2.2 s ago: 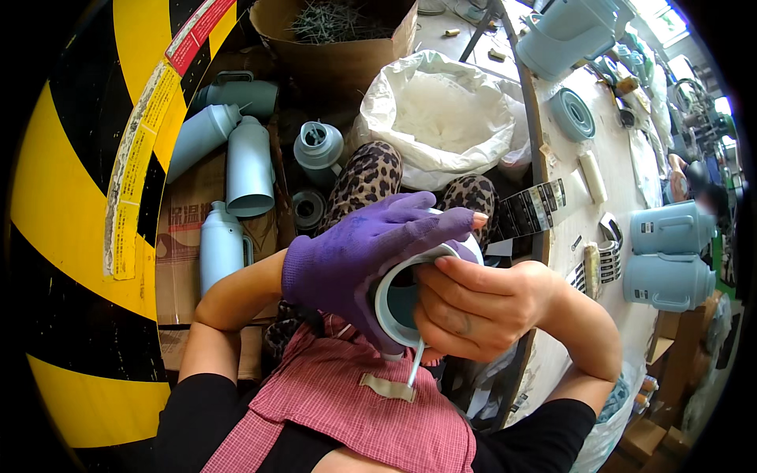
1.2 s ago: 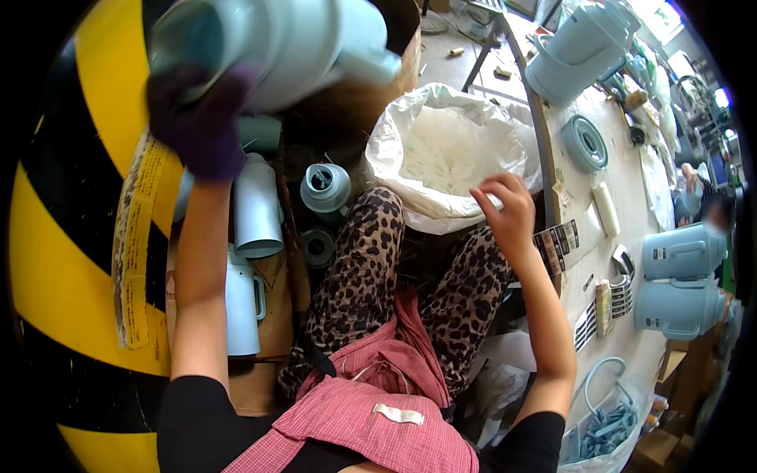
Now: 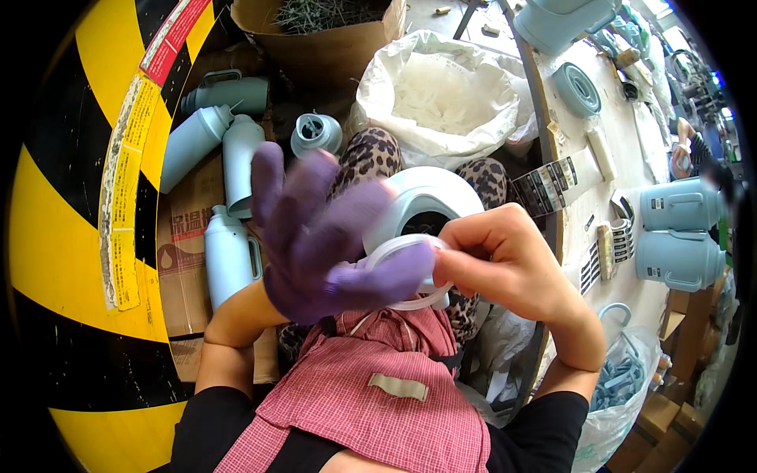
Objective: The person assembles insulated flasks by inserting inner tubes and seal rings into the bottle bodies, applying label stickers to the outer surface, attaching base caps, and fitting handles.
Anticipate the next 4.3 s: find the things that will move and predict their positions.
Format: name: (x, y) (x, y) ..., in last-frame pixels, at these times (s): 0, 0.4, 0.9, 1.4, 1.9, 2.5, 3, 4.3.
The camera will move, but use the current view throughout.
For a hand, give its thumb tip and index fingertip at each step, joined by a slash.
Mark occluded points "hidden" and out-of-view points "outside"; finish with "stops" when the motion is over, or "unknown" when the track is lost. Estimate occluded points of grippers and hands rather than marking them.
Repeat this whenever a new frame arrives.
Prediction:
light blue flask body: (420, 215) (429, 228) (435, 230) (437, 234) (399, 182) (416, 209) (423, 212) (397, 208)
translucent white seal ring: (406, 272) (445, 251) (442, 246) (433, 243) hidden hidden hidden hidden
rectangular black and white sticker: hidden hidden hidden hidden hidden (564, 187) (423, 293) (393, 288)
left hand: (411, 261)/(410, 236) (436, 266)/(418, 232) (451, 278)/(422, 214) (442, 281)/(424, 246) (333, 48)/(370, 50) (413, 92)/(414, 82) (402, 300)/(402, 261) (400, 95)/(406, 93)
right hand: (429, 256)/(441, 271) (462, 232)/(450, 206) (465, 265)/(467, 252) (442, 266)/(445, 254) (572, 172)/(584, 170) (572, 187)/(573, 188) (441, 289)/(451, 269) (577, 258)/(584, 251)

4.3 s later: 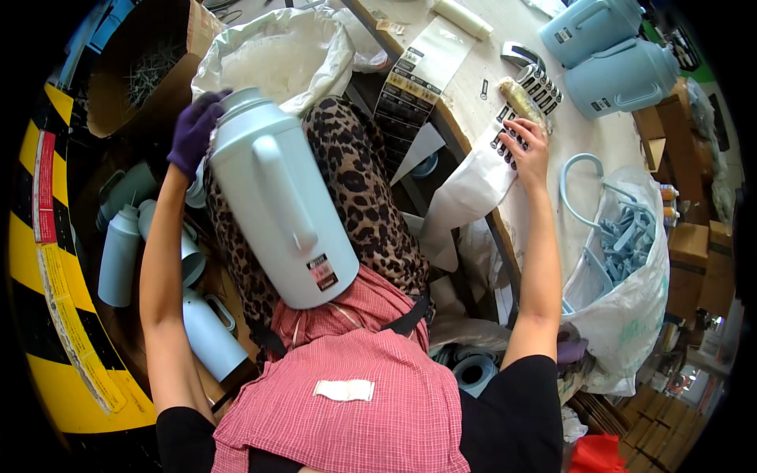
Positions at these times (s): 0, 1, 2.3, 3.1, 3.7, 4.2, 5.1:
light blue flask body: (282, 199) (268, 194) (283, 190) (301, 215) (219, 149) (212, 123) (288, 235)
narrow black logo sticker: (506, 137) (316, 177) (297, 165) stops
round light blue base cap: hidden hidden hidden hidden (479, 368) (400, 287) (450, 208)
left hand: (217, 106)/(225, 99) (218, 177)/(248, 166) (237, 147)/(227, 151) (293, 87)/(289, 76) (102, 108)/(117, 90) (120, 211)/(129, 189) (178, 258)/(161, 243)
right hand: (502, 134)/(506, 123) (308, 168)/(310, 165) (297, 124)/(319, 101) (429, 377)/(427, 366) (491, 370)/(487, 340) (416, 306)/(415, 277) (444, 310)/(449, 245)

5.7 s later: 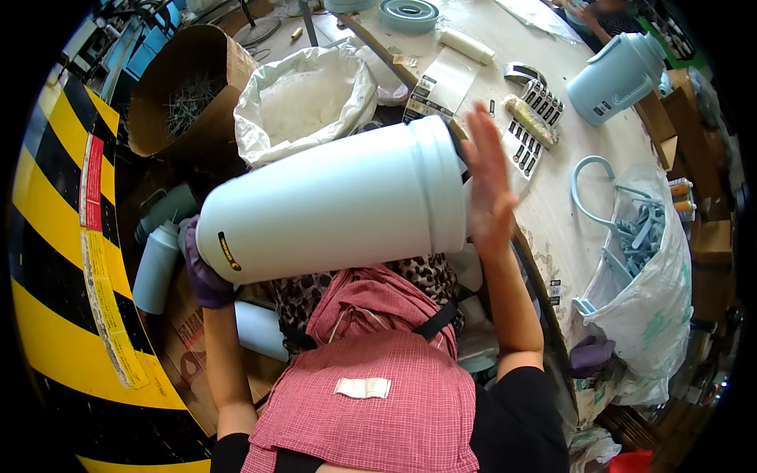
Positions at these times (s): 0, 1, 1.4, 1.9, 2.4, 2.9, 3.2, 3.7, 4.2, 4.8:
light blue flask body: (325, 201) (356, 213) (305, 236) (306, 211) (293, 239) (319, 283) (311, 304) (304, 304) (401, 123) (640, 124)
round light blue base cap: (444, 184) (472, 201) (572, 98) stops
light blue arched carry handle: (580, 166) (580, 166) (580, 163) (566, 148) (313, 66) (314, 130) (307, 148) (312, 140) (362, 229) hidden
left hand: (191, 237)/(202, 221) (200, 246)/(199, 225) (182, 244)/(155, 170) (244, 258)/(177, 131) (305, 303)/(196, 229) (172, 299)/(171, 231) (290, 285)/(291, 258) (256, 305)/(272, 247) (262, 185)/(269, 159) (225, 271)/(231, 268)
right hand: (528, 213)/(482, 112) (486, 251)/(470, 169) (589, 228)/(587, 209) (610, 155)/(607, 137) (404, 141)/(419, 91) (403, 171)/(403, 128) (392, 208)/(402, 136) (447, 213)/(428, 144) (456, 119)/(435, 107) (636, 141)/(645, 142)

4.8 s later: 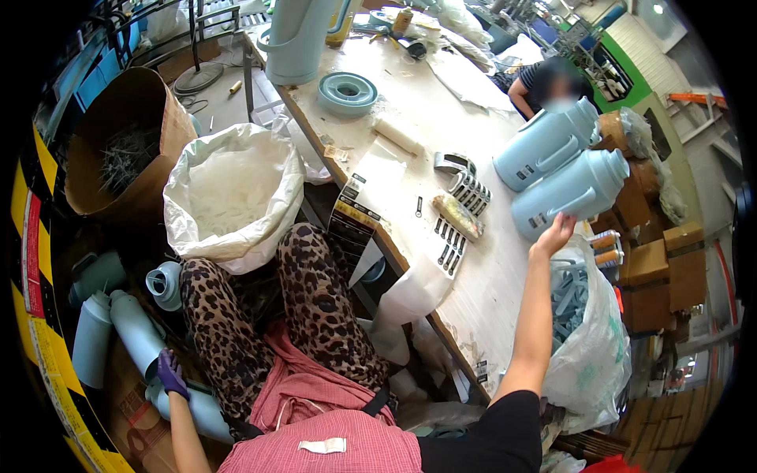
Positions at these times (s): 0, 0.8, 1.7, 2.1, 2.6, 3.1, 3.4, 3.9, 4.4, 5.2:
light blue flask body: (568, 195) (557, 161) stops
light blue flask body: (138, 333) (161, 300) (230, 442) (65, 266) (63, 275) (181, 346) (237, 326) (228, 327) (244, 328) (257, 319)
translucent white seal ring: hidden hidden hidden hidden hidden hidden (243, 197) (257, 344) (258, 344) (259, 326)
left hand: (158, 349)/(163, 345) (134, 381)/(141, 360) (292, 445)/(274, 373) (138, 269)/(61, 184) unknown
right hand: (562, 213)/(572, 211) (243, 280)/(244, 185) (290, 433)/(286, 424) (150, 323)/(126, 210) (254, 208)/(252, 205) (234, 186)/(241, 190) (247, 191)/(260, 209) (261, 349)/(268, 341) (261, 321)/(248, 308) (263, 325)/(268, 315)

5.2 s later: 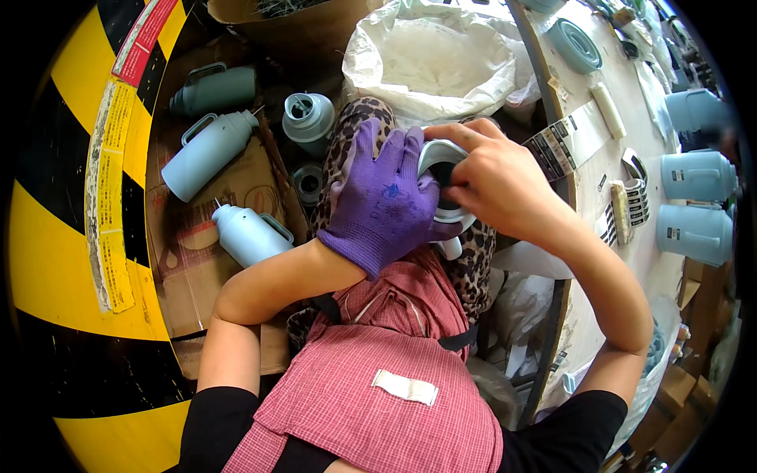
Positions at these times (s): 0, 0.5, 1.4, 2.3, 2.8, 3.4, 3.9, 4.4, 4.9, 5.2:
light blue flask body: (440, 187) (443, 181) (413, 182) (422, 181) (424, 184) (421, 188) (331, 212) (313, 257) (383, 199) (436, 208)
rectangular black and white sticker: hidden hidden hidden (565, 123) (477, 240) (420, 259) (395, 286) (370, 311) hidden hidden
left hand: (447, 220)/(420, 172) (448, 218)/(423, 175) (390, 48)/(393, 58) (331, 158)/(343, 140) (398, 303)/(391, 241) (403, 271)/(419, 265) (192, 153)/(219, 60) (160, 260)/(130, 197) (444, 72)/(439, 60) (466, 89)/(455, 92)
right hand: (451, 196)/(459, 189) (459, 202)/(465, 196) (566, 119)/(576, 115) (568, 122)/(574, 121) (492, 240)/(503, 216) (441, 245)/(464, 216) (399, 294)/(383, 270) (436, 194)/(433, 184) (594, 230)/(604, 222) (594, 228)/(600, 221)

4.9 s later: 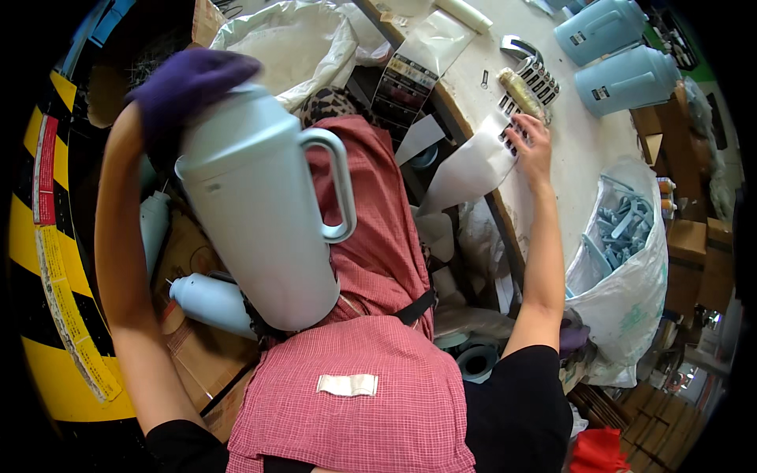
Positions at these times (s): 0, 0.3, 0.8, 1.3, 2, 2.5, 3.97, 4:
light blue flask body: (260, 210) (309, 193) (295, 187) (274, 178) (281, 179) (285, 184) (367, 192) (372, 199)
narrow black logo sticker: hidden (510, 128) (496, 145) (274, 155) (275, 137) (255, 216) stops
left hand: (245, 77)/(249, 66) (278, 76)/(274, 84) (261, 78)/(263, 71) (263, 163)/(270, 159) (271, 138)/(253, 145) (244, 136)/(216, 114) (255, 186)/(251, 158) (263, 192)/(260, 166)
right hand: (507, 130)/(513, 117) (508, 128)/(510, 119) (497, 155)/(502, 152) (304, 147)/(308, 144) (298, 134)/(305, 134) (314, 128)/(318, 106) (566, 314)/(575, 276) (556, 316)/(580, 268)

